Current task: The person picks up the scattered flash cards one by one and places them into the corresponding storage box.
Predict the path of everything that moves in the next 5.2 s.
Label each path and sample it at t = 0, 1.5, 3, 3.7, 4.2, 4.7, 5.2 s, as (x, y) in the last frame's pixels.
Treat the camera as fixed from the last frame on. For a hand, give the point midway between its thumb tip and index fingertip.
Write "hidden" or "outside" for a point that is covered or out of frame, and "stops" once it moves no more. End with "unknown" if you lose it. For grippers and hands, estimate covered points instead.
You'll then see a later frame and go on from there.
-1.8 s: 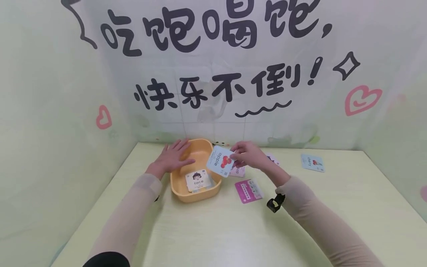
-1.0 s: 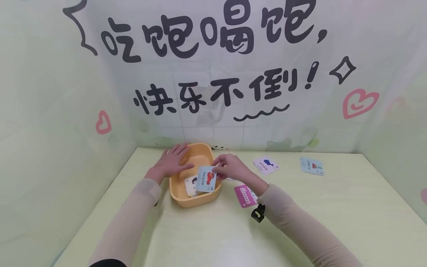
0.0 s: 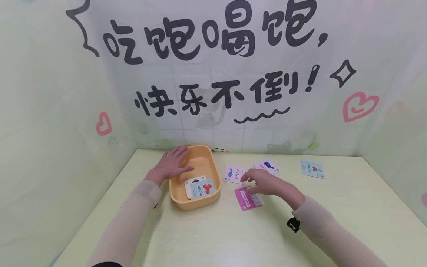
magenta and white flash card: (248, 198) (250, 194) (208, 184) (194, 190) stops
pink dolphin flash card: (234, 174) (234, 174) (234, 174) (234, 174) (234, 176) (238, 170) (223, 158)
right hand: (237, 187) (249, 186) (213, 174) (233, 171) (233, 175) (240, 165) (228, 157)

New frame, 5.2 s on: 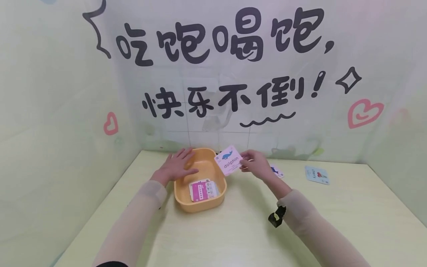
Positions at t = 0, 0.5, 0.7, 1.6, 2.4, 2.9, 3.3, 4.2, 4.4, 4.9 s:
pink dolphin flash card: (229, 160) (211, 183) (210, 184) (207, 191) stops
pink whale flash card: (276, 171) (276, 171) (276, 171) (276, 171) (272, 172) (270, 172) (271, 173) (258, 165) (249, 163) (227, 171)
right hand: (234, 159) (215, 176) (212, 179) (222, 180) (249, 168) (271, 174) (271, 177) (262, 162) (253, 160) (231, 164)

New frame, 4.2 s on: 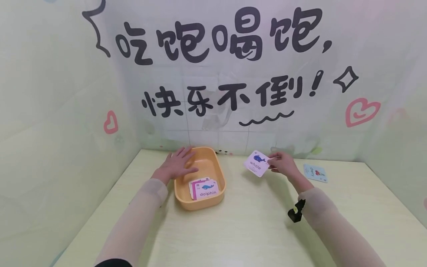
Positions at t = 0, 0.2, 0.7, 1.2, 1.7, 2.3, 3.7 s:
pink whale flash card: (258, 163) (248, 162) (226, 169) (215, 181) (204, 187) stops
blue flash card with red picture: (316, 173) (316, 173) (316, 173) (316, 173) (316, 173) (316, 173) (297, 173)
right hand: (261, 160) (252, 158) (231, 163) (219, 168) (234, 166) (272, 155) (297, 167)

